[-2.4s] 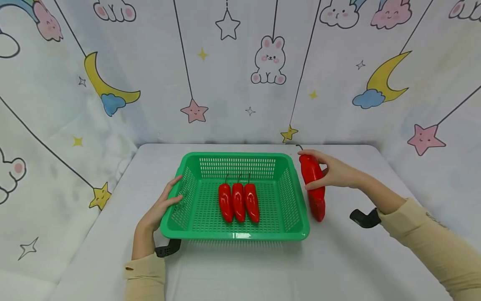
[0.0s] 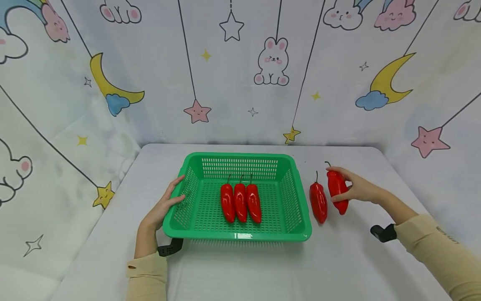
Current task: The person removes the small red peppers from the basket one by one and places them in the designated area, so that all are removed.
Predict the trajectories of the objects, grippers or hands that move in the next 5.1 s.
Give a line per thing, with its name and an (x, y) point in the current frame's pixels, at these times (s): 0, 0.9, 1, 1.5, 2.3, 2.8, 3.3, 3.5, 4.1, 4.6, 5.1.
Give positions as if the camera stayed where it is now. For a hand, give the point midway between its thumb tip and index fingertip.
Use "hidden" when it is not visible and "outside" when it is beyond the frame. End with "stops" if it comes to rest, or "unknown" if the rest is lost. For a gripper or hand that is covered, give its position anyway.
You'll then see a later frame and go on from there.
red pepper: (337, 191) (335, 199) (335, 200) stops
right hand: (332, 185) (329, 192) (329, 193) (329, 195) (326, 199) (324, 199) (327, 194) (331, 189) (326, 173) (314, 168) (299, 166)

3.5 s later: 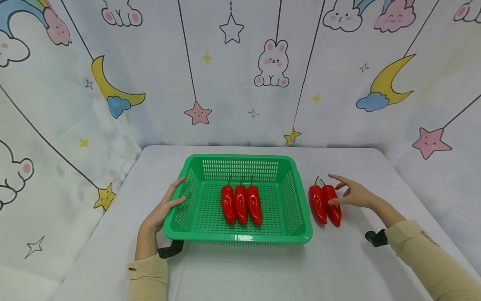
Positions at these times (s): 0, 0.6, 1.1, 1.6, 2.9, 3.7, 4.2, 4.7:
right hand: (332, 190) (327, 175) (314, 170) (300, 167) (252, 170) (234, 175) (227, 179) (222, 187)

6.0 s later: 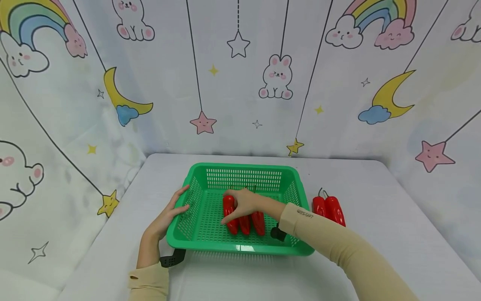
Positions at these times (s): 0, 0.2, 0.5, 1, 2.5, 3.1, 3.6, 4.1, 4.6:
red pepper: (230, 214) (229, 214) (227, 215) (225, 215) (225, 197) (230, 190) (245, 184) (264, 182) (282, 180)
right hand: (223, 209) (222, 210) (220, 213) (217, 218) (216, 200) (221, 192) (236, 186) (255, 184) (273, 182)

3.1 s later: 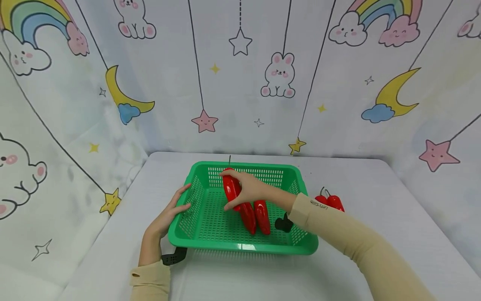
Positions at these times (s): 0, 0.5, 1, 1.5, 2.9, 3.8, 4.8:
red pepper: (232, 190) (247, 184) (266, 182) (284, 180) (334, 184) (352, 196) (361, 202)
right hand: (222, 191) (238, 186) (257, 184) (275, 181) (327, 184) (345, 194) (356, 200)

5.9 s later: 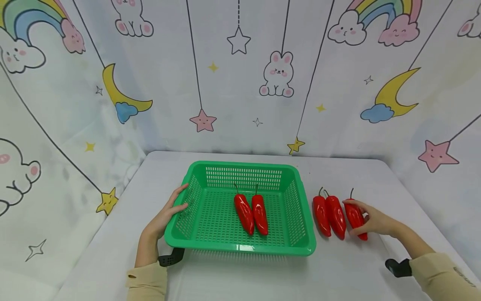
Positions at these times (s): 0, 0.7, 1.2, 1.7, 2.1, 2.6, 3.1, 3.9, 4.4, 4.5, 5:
right hand: (349, 218) (345, 221) (345, 219) (349, 218) (354, 208) (346, 197) (330, 186) (297, 174) (277, 171) (274, 171) (258, 172)

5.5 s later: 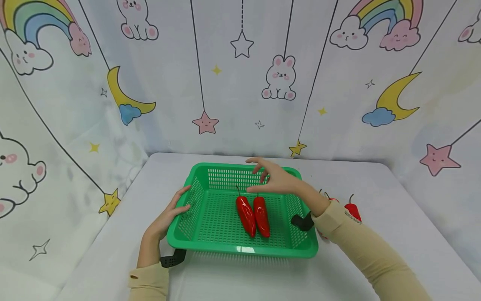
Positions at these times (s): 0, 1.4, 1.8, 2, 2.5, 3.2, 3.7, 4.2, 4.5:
red pepper: (246, 216) (246, 216) (244, 216) (243, 217) (243, 218) (242, 216) (244, 202) (252, 188) (258, 184)
right hand: (247, 176) (236, 201) (236, 208) (235, 212) (234, 219) (235, 218) (235, 203) (243, 188) (250, 183)

